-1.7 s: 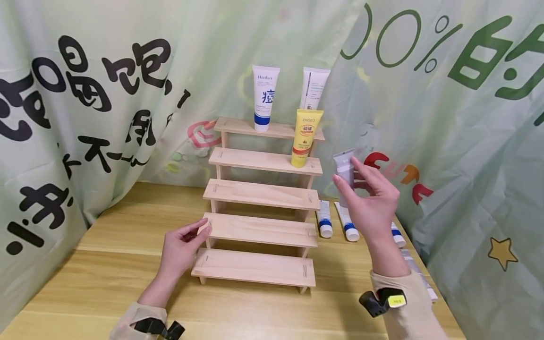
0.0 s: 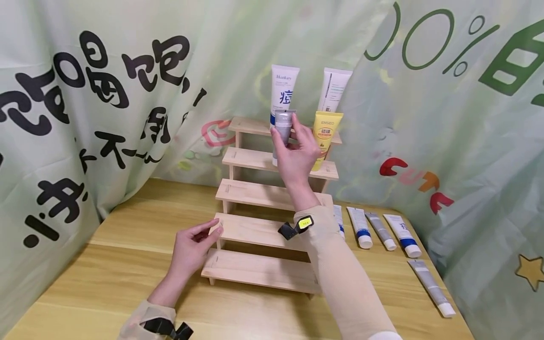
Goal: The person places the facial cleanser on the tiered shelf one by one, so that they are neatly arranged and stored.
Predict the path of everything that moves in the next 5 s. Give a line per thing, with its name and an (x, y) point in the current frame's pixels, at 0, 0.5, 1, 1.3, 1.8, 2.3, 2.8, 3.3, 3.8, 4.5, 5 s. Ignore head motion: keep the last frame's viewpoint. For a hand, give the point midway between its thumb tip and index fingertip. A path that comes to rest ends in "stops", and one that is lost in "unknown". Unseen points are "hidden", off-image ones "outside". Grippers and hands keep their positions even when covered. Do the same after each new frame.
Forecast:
right hand: (289, 119) (287, 121) (286, 126) (285, 125) (286, 127) (300, 140) (333, 178) (381, 218) (423, 249) (433, 273) (433, 270)

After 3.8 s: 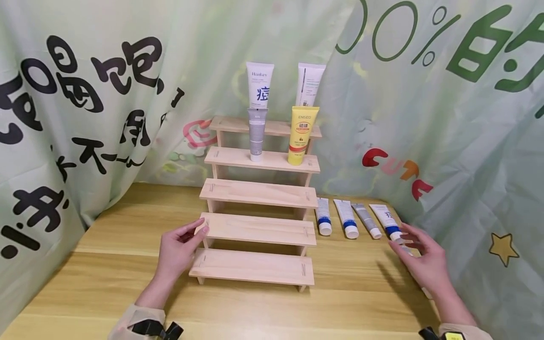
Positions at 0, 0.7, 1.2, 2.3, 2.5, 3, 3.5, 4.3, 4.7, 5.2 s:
small grey cleanser tube: (410, 261) (413, 268) (411, 267) (361, 221) (347, 212) (325, 192) (307, 175) (301, 170) stops
right hand: (403, 235) (415, 258) (415, 256) (366, 218) (352, 210) (330, 190) (312, 171) (305, 164) (303, 165) (313, 172)

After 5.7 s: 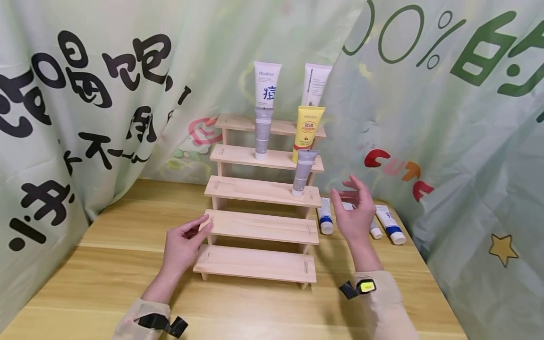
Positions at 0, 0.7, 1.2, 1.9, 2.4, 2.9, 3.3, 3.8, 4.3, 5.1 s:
white tube with blue band: (325, 216) (325, 216) (325, 214) (325, 212) (332, 205) (345, 194) (348, 187) (344, 178) (326, 170) (269, 162)
right hand: (348, 184) (337, 203) (331, 207) (332, 206) (339, 200) (353, 190) (356, 183) (352, 177) (334, 171) (278, 162)

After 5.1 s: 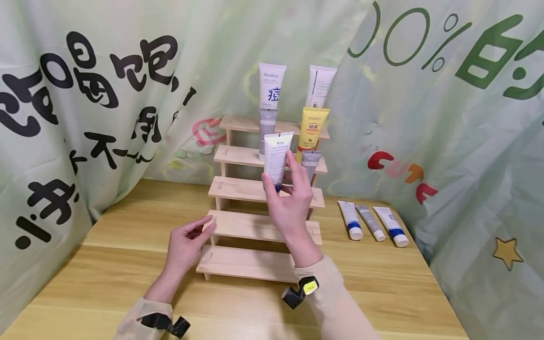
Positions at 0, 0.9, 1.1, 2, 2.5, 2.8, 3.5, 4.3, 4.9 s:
white tube with blue band: (275, 163) (262, 164) stops
right hand: (282, 163) (267, 163) (266, 165) (268, 167) (277, 175) (304, 181) (358, 202) (360, 210) (356, 212)

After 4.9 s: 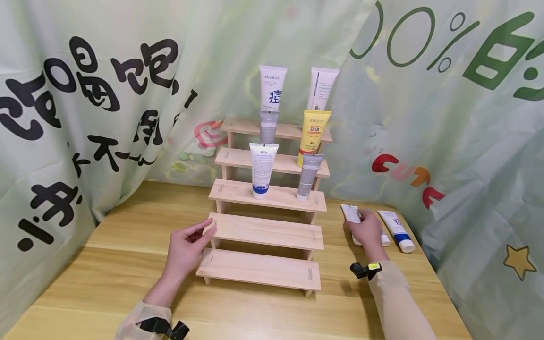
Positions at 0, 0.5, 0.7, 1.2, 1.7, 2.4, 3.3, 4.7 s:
white tube with blue band: (353, 221) (358, 218) (358, 212) (361, 200) (360, 195) (342, 194) (311, 203) (308, 212)
right hand: (360, 216) (365, 213) (368, 207) (370, 197) (368, 188) (350, 192) (317, 203) (314, 211)

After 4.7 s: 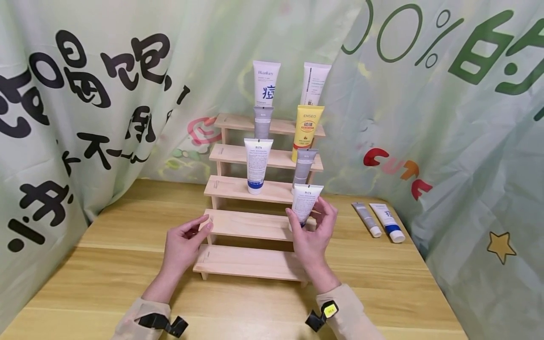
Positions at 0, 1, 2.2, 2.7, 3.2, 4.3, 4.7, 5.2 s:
small grey cleanser tube: (367, 219) hidden (365, 216) (364, 214) (370, 211) (380, 196) (383, 193) (377, 191)
right hand: (309, 205) (351, 212) (373, 214) (372, 213) (377, 210) (386, 196) (388, 193) (382, 190)

